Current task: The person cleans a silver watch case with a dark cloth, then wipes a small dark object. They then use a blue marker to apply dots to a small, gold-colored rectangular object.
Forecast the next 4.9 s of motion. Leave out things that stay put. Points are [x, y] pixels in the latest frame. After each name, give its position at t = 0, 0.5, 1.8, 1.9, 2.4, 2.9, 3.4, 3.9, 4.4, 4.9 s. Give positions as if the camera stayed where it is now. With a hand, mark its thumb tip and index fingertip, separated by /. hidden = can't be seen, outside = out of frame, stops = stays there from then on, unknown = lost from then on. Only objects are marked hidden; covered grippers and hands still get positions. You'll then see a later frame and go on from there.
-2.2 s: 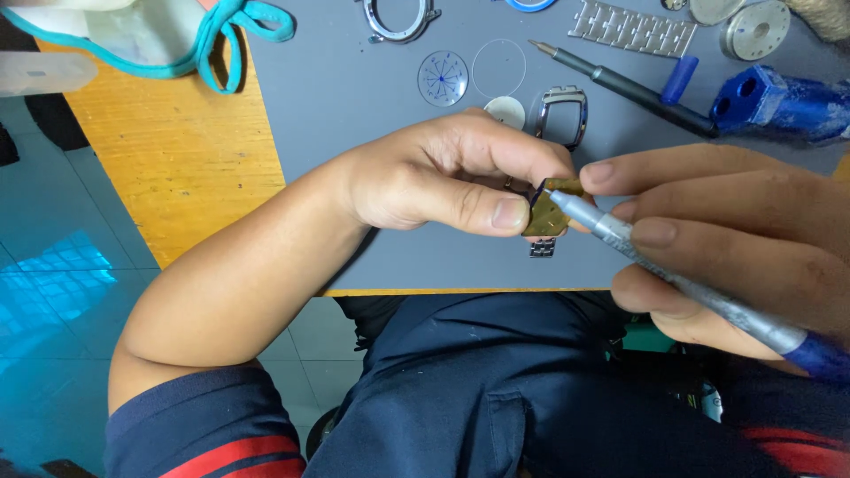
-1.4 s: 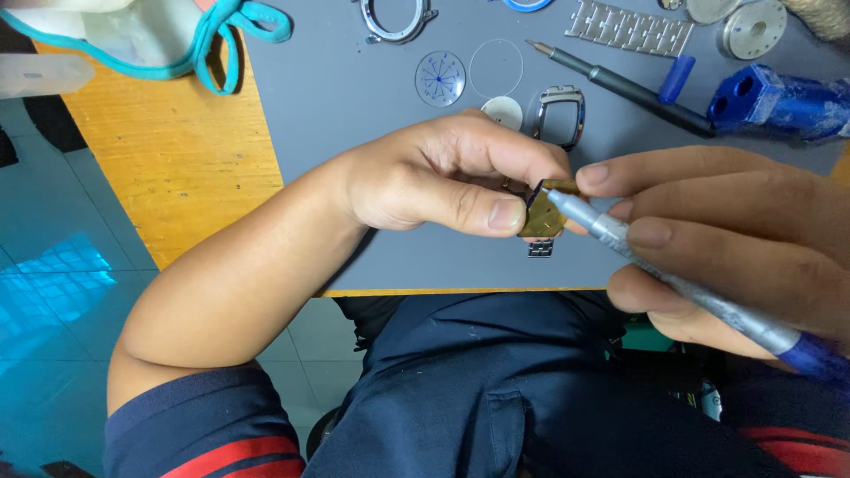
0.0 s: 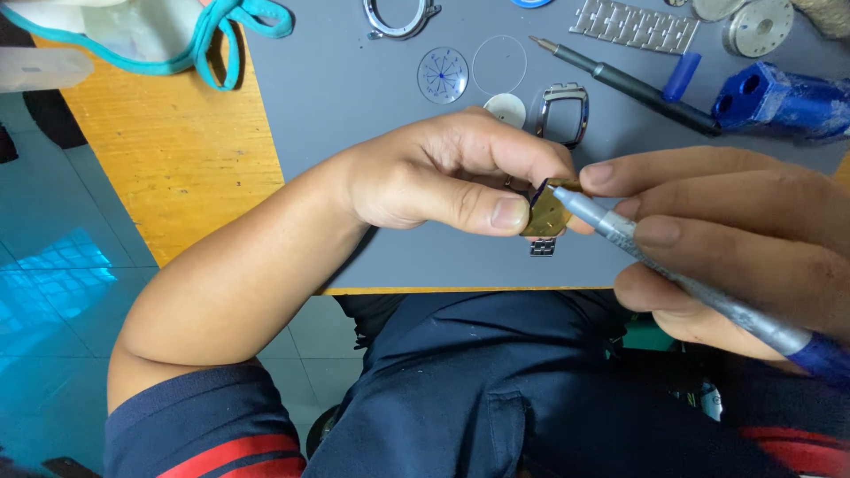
gold rectangular watch dial: [549, 210] [546, 210] [551, 207] [548, 209] [554, 205] [552, 205] [579, 175] [632, 177] [577, 208] [563, 182]
silver marker with blue end: [707, 288] [704, 293] [694, 311] [704, 288] [690, 323] [686, 321] [826, 141] [823, 159] [722, 190] [790, 247]
left hand: [516, 217]/[566, 230] [514, 221]/[559, 231] [514, 220]/[562, 229] [516, 219]/[554, 231] [519, 218]/[587, 215] [519, 218]/[589, 216] [558, 206]/[618, 118] [548, 220]/[607, 119] [549, 246]/[596, 212] [526, 200]/[605, 188]
right hand: [622, 297]/[657, 238] [619, 298]/[647, 238] [612, 310]/[635, 253] [618, 303]/[644, 241] [599, 324]/[616, 267] [597, 326]/[620, 267] [683, 186]/[770, 98] [670, 171]/[755, 121] [609, 202]/[652, 165] [700, 207]/[716, 202]

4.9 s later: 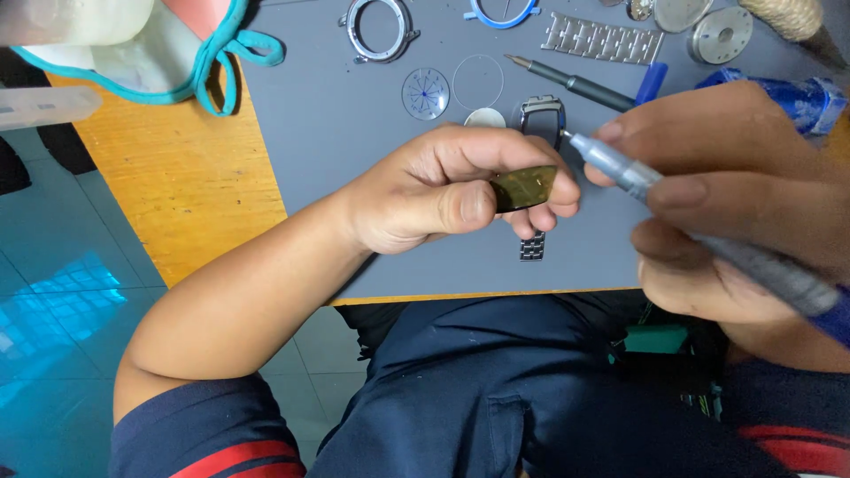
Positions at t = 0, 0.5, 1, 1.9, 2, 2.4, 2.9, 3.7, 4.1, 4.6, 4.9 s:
gold rectangular watch dial: [523, 189] [535, 202] [555, 179] [547, 173] stops
silver marker with blue end: [724, 239] [631, 225] [649, 209] [775, 226] [774, 245] [750, 256] [746, 262] [743, 268] [731, 272] [744, 272] [735, 269]
left hand: [485, 206]/[566, 192] [499, 217]/[579, 180] [543, 218]/[552, 131] [532, 197]/[532, 138] [534, 201]/[533, 138] [533, 198]/[533, 141] [532, 198]/[533, 140] [533, 197]/[531, 138] stops
right hand: [650, 206]/[655, 200] [535, 220]/[584, 219] [570, 207]/[602, 190] [661, 214]/[673, 180] [663, 221]/[678, 188] [639, 239]/[655, 203] [637, 243]/[655, 199] [634, 252]/[653, 203] [628, 257]/[645, 208] [640, 260]/[645, 215] [630, 255]/[645, 211]

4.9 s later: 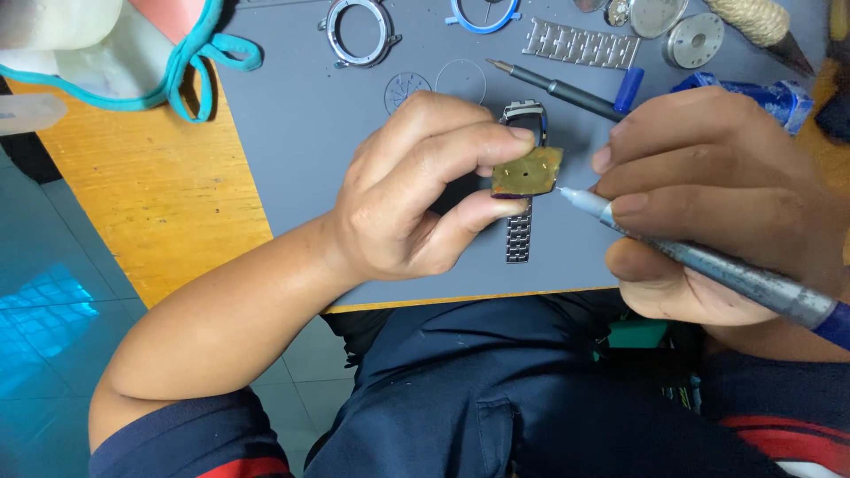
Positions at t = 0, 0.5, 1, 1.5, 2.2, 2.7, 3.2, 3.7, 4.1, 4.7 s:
gold rectangular watch dial: [527, 173] [525, 172] [524, 175] [527, 179] [525, 182] [528, 184] [528, 182] [527, 186] [528, 191] [525, 195]
silver marker with blue end: [715, 267] [709, 272] [703, 273] [715, 267] [710, 274] [714, 267] [711, 274] [721, 264] [750, 202] [733, 258]
left hand: [514, 196]/[516, 135] [511, 198]/[513, 137] [511, 199]/[512, 137] [512, 205]/[516, 140] [508, 207]/[514, 142] [507, 209]/[517, 146] [506, 210]/[518, 145] [502, 211]/[517, 147] [510, 216]/[517, 156] [511, 220]/[514, 165]
right hand: [613, 256]/[627, 211] [612, 262]/[625, 216] [610, 259]/[621, 217] [615, 262]/[631, 215] [613, 267]/[630, 217] [617, 261]/[629, 215] [614, 268]/[625, 219] [625, 251]/[648, 207] [669, 243]/[688, 184] [639, 255]/[652, 217]

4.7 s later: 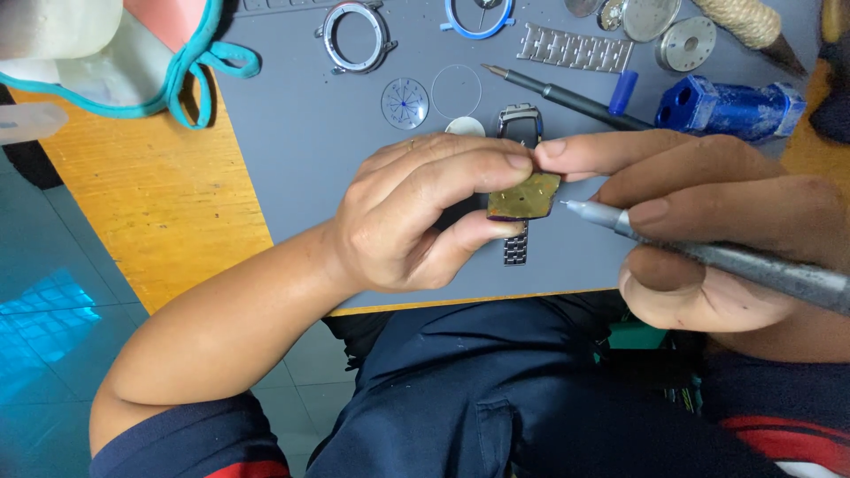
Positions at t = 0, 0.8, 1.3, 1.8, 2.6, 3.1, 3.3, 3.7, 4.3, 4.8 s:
silver marker with blue end: [728, 258] [727, 264] [730, 269] [725, 282] [731, 270] [724, 271] [721, 270] [722, 265] [723, 266] [719, 274]
right hand: [636, 255]/[648, 217] [631, 263]/[631, 221] [638, 262]/[627, 221] [623, 261]/[625, 226] [636, 265]/[636, 222] [626, 259]/[622, 235] [625, 259]/[636, 219] [628, 258]/[645, 218] [626, 255]/[651, 216] [628, 262]/[643, 224]

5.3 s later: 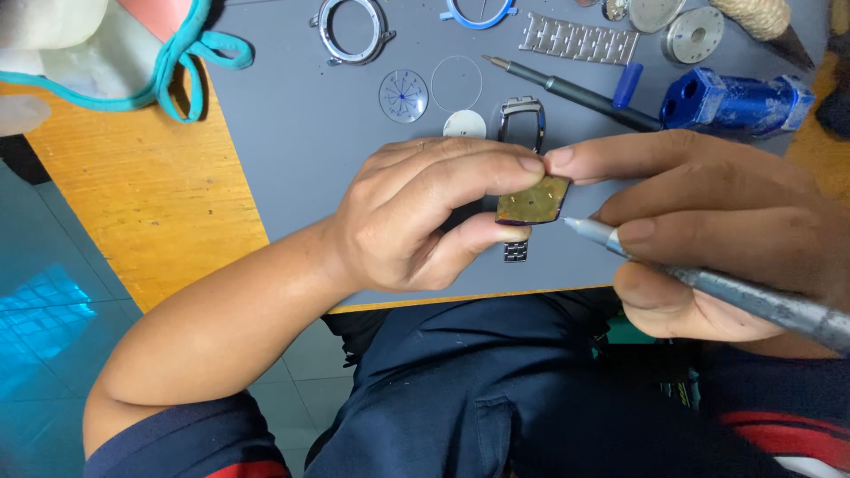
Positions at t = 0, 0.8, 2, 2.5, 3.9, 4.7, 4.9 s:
gold rectangular watch dial: [533, 199] [533, 202] [535, 207] [542, 216] [552, 172] [527, 193] [525, 191]
silver marker with blue end: [724, 287] [725, 278] [728, 263] [656, 225] [650, 207] [765, 246] [755, 280]
left hand: [514, 229]/[521, 171] [515, 230]/[523, 173] [518, 235]/[530, 174] [513, 237]/[546, 157] [539, 217]/[547, 124] [516, 237]/[507, 161] [513, 233]/[505, 157]
right hand: [622, 262]/[633, 231] [621, 261]/[639, 229] [637, 256]/[656, 218] [560, 253]/[573, 212] [554, 210]/[590, 188] [662, 239]/[645, 195] [656, 258]/[642, 210]

